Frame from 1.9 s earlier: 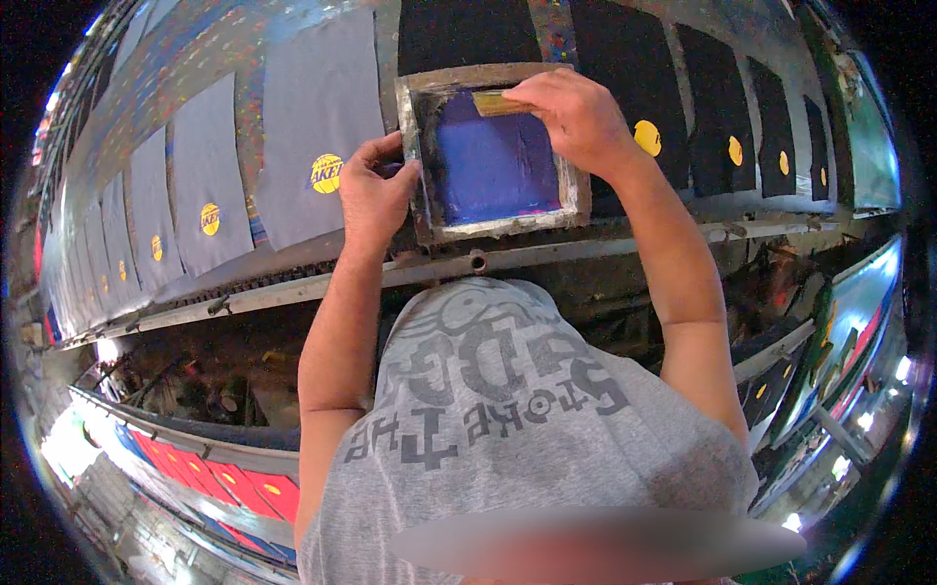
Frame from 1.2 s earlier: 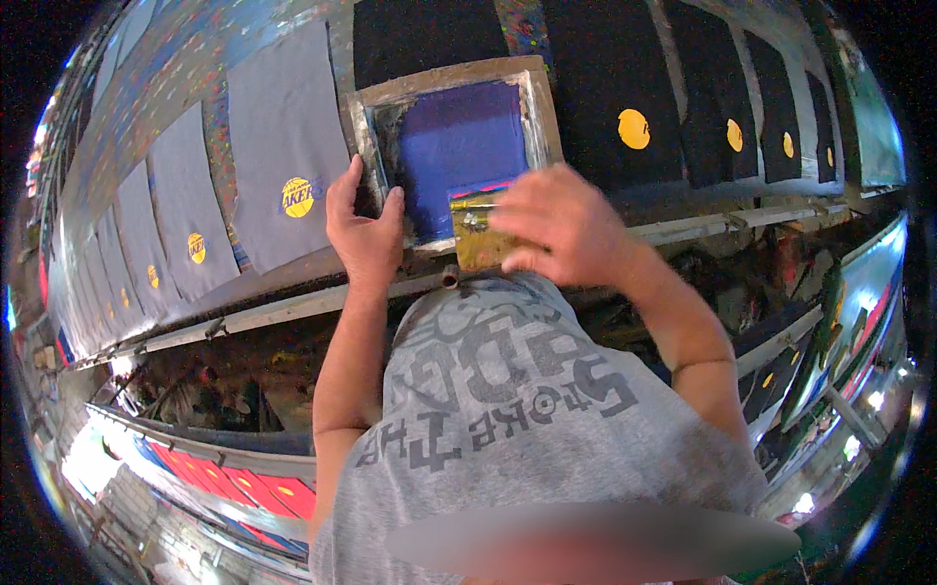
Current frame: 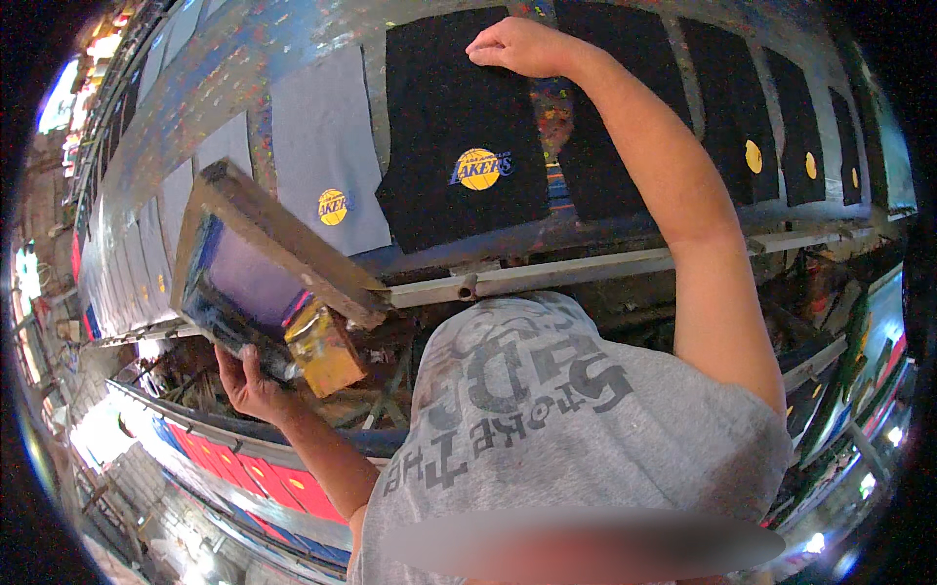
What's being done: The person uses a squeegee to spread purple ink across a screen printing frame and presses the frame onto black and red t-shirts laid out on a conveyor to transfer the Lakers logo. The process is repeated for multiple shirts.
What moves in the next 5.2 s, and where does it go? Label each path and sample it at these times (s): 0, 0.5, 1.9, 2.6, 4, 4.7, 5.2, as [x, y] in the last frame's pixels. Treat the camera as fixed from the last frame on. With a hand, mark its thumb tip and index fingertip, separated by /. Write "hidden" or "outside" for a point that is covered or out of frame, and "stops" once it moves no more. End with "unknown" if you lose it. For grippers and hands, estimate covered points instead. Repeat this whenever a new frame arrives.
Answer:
wooden screen printing frame with purple mesh: [266, 275] [274, 265] [639, 157] [642, 157] [633, 161] [647, 160] [637, 161]
yellow ink-stained squeegee: [324, 348] [327, 323] [657, 237] [657, 232] [658, 218] [641, 124] [662, 155]
left hand: [248, 347]/[220, 336] [254, 335]/[230, 325] [575, 198]/[549, 158] [580, 193]/[555, 151] [579, 186]/[554, 145] [582, 169]/[567, 144] [575, 170]/[558, 143]
right hand: [469, 61]/[469, 54] [571, 67]/[555, 69] [707, 256]/[712, 208] [710, 248]/[717, 201] [690, 248]/[679, 226] [676, 139]/[651, 119] [701, 164]/[679, 146]

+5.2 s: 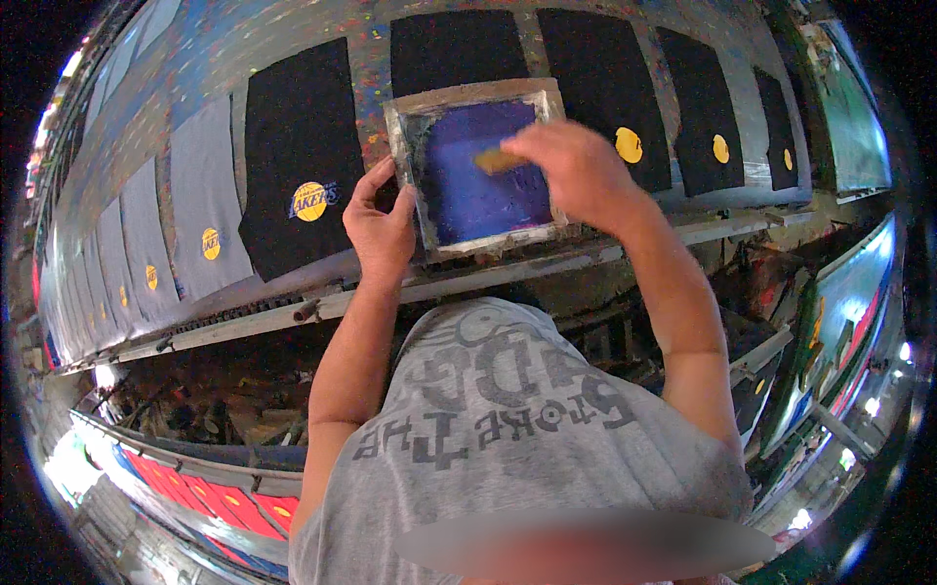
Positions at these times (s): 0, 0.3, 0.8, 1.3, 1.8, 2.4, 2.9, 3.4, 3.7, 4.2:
wooden screen printing frame with purple mesh: [480, 168] [478, 168] [479, 171] [476, 172] [482, 167] [480, 172] [474, 177] [305, 243] [323, 227] [358, 229]
yellow ink-stained squeegee: [505, 158] [498, 150] [474, 144] [499, 168] [510, 221] [511, 231] [508, 243] [380, 330] [382, 325] [428, 323]
left hand: [410, 187]/[394, 163] [408, 188]/[391, 164] [405, 189]/[387, 166] [402, 191]/[386, 166] [406, 187]/[391, 162] [413, 205]/[387, 173] [397, 222]/[365, 196] [269, 333]/[229, 319] [273, 316]/[237, 298] [305, 320]/[263, 300]
right hand: [541, 160]/[510, 146] [528, 162]/[498, 145] [513, 143]/[481, 131] [530, 166]/[507, 168] [533, 248]/[512, 229] [487, 91]/[479, 71] [465, 71]/[471, 73] [492, 66]/[481, 54] [615, 57]/[620, 20] unknown

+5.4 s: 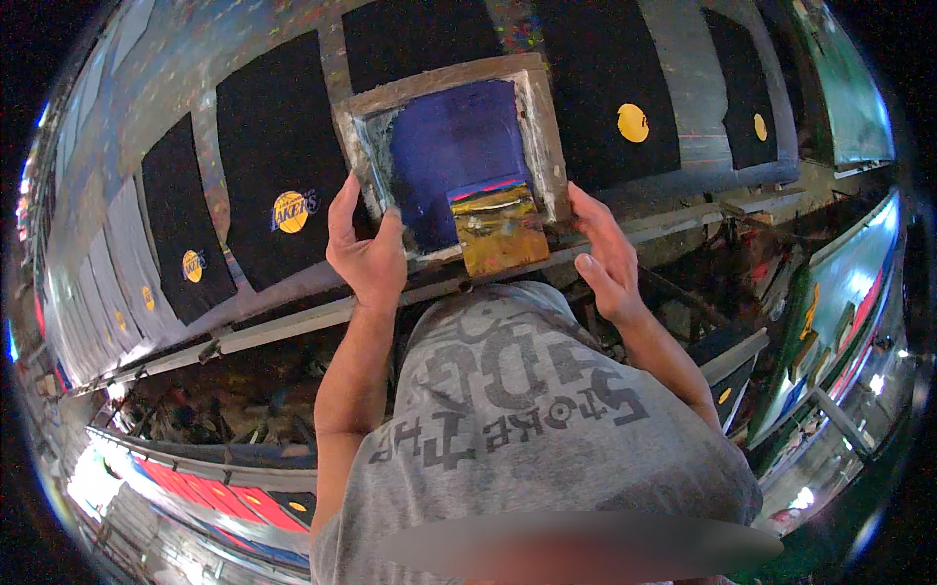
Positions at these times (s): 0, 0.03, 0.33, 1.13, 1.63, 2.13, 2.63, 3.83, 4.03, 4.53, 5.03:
yellow ink-stained squeegee: [498, 228] [498, 228] [497, 223] [498, 230] [501, 230] [503, 225] [503, 223] [492, 210] [496, 219] [444, 105] [483, 216]
left hand: [389, 209]/[356, 175] [389, 210]/[356, 176] [391, 203]/[357, 168] [382, 218]/[340, 191] [387, 216]/[346, 187] [393, 204]/[356, 172] [394, 206]/[362, 172] [394, 204]/[360, 170] [398, 199]/[367, 166] [388, 187]/[368, 162] [389, 183]/[366, 155]
right hand: [578, 258]/[576, 189] [578, 258]/[575, 189] [582, 248]/[574, 183] [593, 268]/[581, 196] [595, 272]/[584, 202] [594, 257]/[582, 190] [590, 253]/[580, 185] [519, 247]/[500, 219] [523, 236]/[499, 213] [476, 105]/[448, 93] [516, 226]/[487, 206]

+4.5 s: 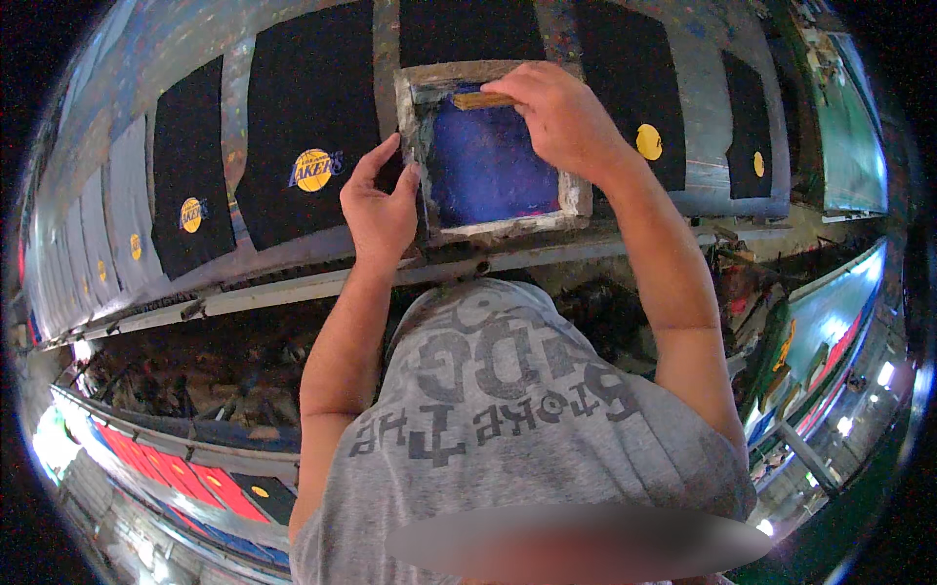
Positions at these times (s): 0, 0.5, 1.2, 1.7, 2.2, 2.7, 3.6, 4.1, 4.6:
wooden screen printing frame with purple mesh: [492, 152] [491, 152] [489, 150] [490, 153] [485, 149] [482, 154] [251, 262] [257, 236] [275, 198]
yellow ink-stained squeegee: [486, 99] [505, 209] [513, 209] [483, 146] [517, 209] [523, 218] [341, 356] [319, 340] [333, 301]
left hand: [413, 170]/[396, 143] [415, 166]/[397, 135] [412, 165]/[396, 135] [410, 166]/[391, 136] [405, 170]/[387, 136] [410, 181]/[384, 145] [234, 354]/[188, 340] [229, 332]/[194, 318] [236, 295]/[199, 276]
right hand: [517, 104]/[493, 88] [538, 222]/[512, 200] [547, 210]/[518, 195] [521, 144]/[491, 137] [536, 242]/[517, 216] [530, 93]/[527, 64] [475, 33]/[475, 30] [657, 104]/[639, 94] [666, 186]/[686, 152]

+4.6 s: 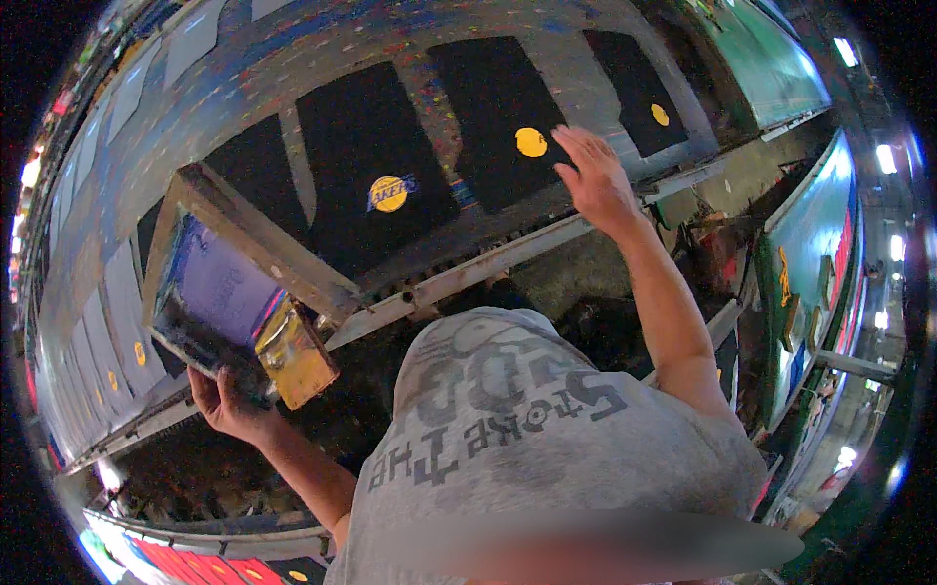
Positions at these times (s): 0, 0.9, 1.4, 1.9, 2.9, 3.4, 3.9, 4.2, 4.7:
wooden screen printing frame with purple mesh: [242, 287] [347, 302] [417, 173] [494, 142] [524, 148] [526, 149] [515, 158] [518, 156] [525, 157]
yellow ink-stained squeegee: [296, 355] [456, 350] [490, 234] [543, 196] [564, 193] [565, 192] [558, 183] [561, 184] [510, 109]
left hand: [224, 369]/[192, 359] [353, 394]/[298, 396] [372, 250]/[325, 229] [428, 204]/[390, 177] [477, 190]/[447, 162] [476, 189]/[445, 163] [475, 191]/[445, 165] [478, 191]/[452, 161] [470, 177]/[451, 158]
right hand: [556, 170]/[557, 130] [455, 126]/[448, 80] [541, 187]/[527, 142] [603, 203]/[586, 162] [618, 196]/[604, 164] [607, 199]/[605, 161] [584, 200]/[565, 179] [588, 178]/[566, 169] [536, 109]/[515, 98]

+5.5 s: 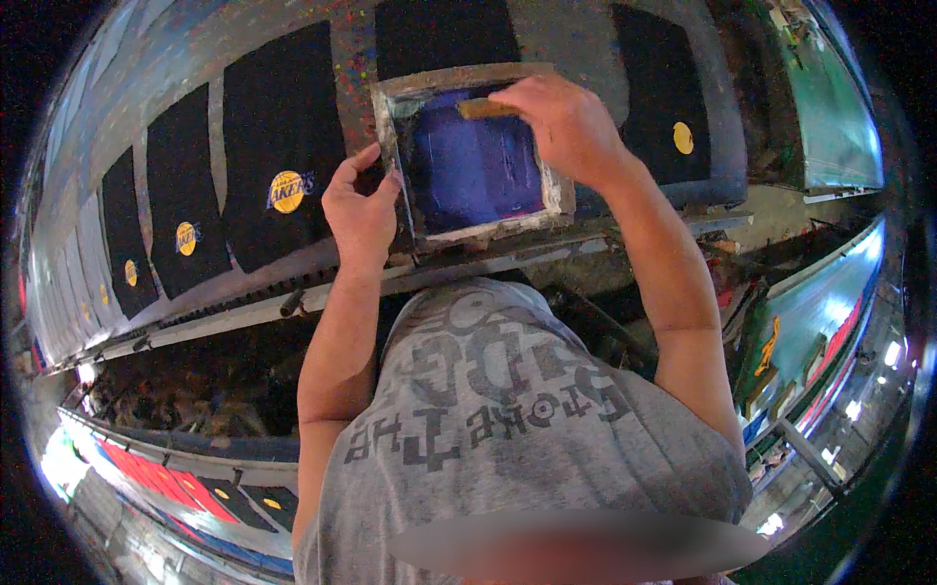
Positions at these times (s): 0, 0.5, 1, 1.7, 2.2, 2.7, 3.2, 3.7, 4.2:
wooden screen printing frame with purple mesh: [473, 155] [472, 155] [470, 156] [465, 153] [461, 157] [340, 184] [229, 242] [261, 201] [324, 198]
yellow ink-stained squeegee: [490, 108] [480, 142] [480, 153] [502, 218] [495, 225] [399, 285] [295, 313] [319, 275] [392, 287]
left hand: [395, 173]/[379, 152] [398, 173]/[382, 152] [392, 172]/[377, 148] [399, 184]/[372, 154] [393, 192]/[365, 163] [285, 281]/[240, 261] [215, 339]/[182, 326] [226, 299]/[195, 287] [309, 311]/[254, 304]
right hand: [528, 114]/[501, 97] [518, 142]/[487, 128] [517, 147]/[489, 147] [525, 256]/[510, 230] [447, 40]/[450, 43] [452, 38]/[451, 41] [642, 49]/[606, 46] [724, 153]/[725, 146] [640, 104]/[655, 59]

